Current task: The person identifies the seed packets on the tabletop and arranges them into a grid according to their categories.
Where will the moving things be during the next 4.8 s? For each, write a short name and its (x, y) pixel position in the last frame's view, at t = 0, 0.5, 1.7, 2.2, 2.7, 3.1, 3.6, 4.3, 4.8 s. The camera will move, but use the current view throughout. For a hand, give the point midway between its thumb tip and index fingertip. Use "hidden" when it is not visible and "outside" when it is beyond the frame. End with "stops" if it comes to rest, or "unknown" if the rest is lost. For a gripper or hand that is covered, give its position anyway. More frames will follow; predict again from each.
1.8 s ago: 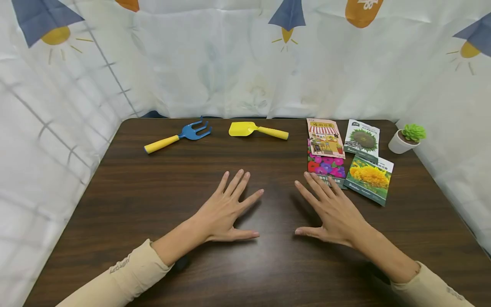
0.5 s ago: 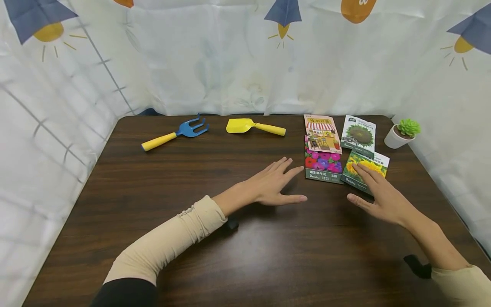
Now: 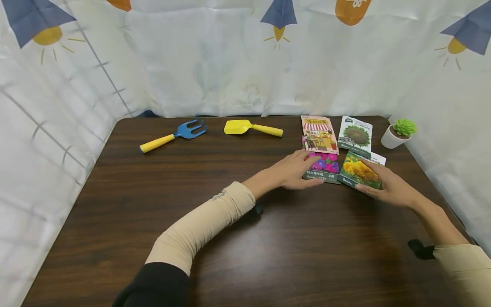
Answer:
pink and purple petunia seed packet: (321, 161) (321, 161) (321, 162) (319, 164) (319, 164) (318, 165) (314, 173) (308, 182) (304, 185)
left hand: (315, 169) (317, 164) (316, 166) (313, 169) (309, 165) (308, 167) (304, 171) (297, 179) (295, 183)

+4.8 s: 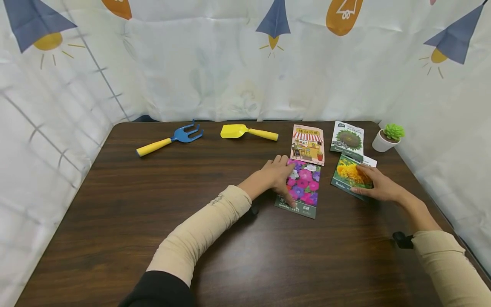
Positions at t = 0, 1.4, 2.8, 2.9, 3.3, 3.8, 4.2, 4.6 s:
pink and purple petunia seed packet: (299, 187) (272, 199) (245, 205) (242, 206) (237, 210) (232, 216) (231, 220) (231, 221)
left hand: (290, 185) (262, 199) (234, 204) (232, 205) (225, 210) (222, 215) (219, 220) (219, 221)

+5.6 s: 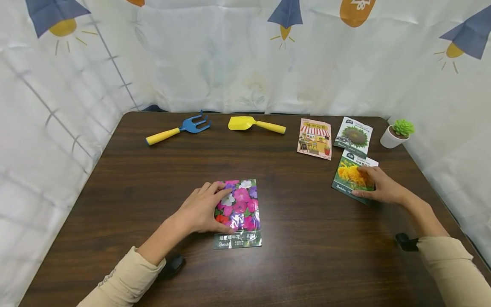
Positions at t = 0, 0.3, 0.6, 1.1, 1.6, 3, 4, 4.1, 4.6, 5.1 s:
yellow flower seed packet: (354, 176) (350, 182) (345, 187) (333, 194) (323, 200) (307, 210) stops
right hand: (351, 181) (346, 189) (341, 194) (328, 203) (318, 209) (301, 220) stops

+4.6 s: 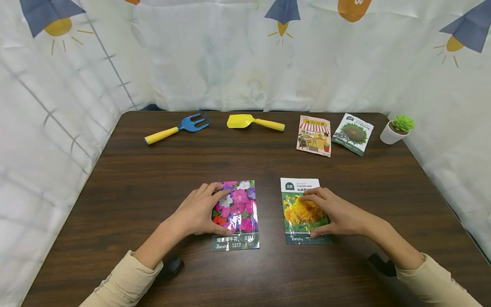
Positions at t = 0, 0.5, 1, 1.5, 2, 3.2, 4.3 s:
peach seed packet with striped shop awning: (314, 136) (314, 136) (314, 136) (314, 136) (314, 136) (314, 135) (306, 150)
right hand: (298, 219) (299, 218) (306, 199) (308, 180) (308, 161) (310, 138) (300, 159)

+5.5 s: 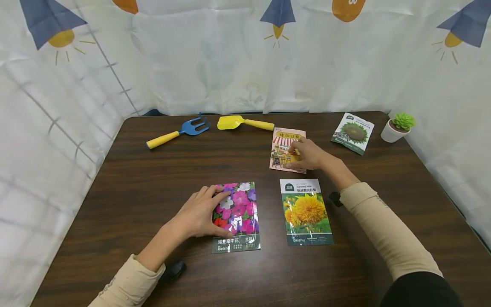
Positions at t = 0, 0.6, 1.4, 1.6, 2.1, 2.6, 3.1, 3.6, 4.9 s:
peach seed packet with striped shop awning: (288, 150) (283, 149) (281, 157) (278, 156) (267, 152) (259, 148) (249, 149) (238, 149) (233, 147)
right hand: (282, 161) (277, 158) (275, 168) (272, 168) (260, 163) (252, 159) (241, 159) (230, 159) (224, 156)

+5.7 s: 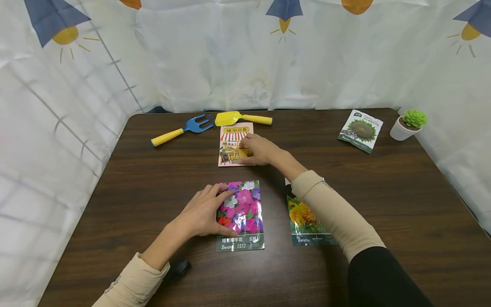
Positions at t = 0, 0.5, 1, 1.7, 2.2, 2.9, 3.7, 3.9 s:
right hand: (231, 155) (233, 157) (235, 157) (237, 156) (245, 157) (259, 177) (282, 191) (287, 192)

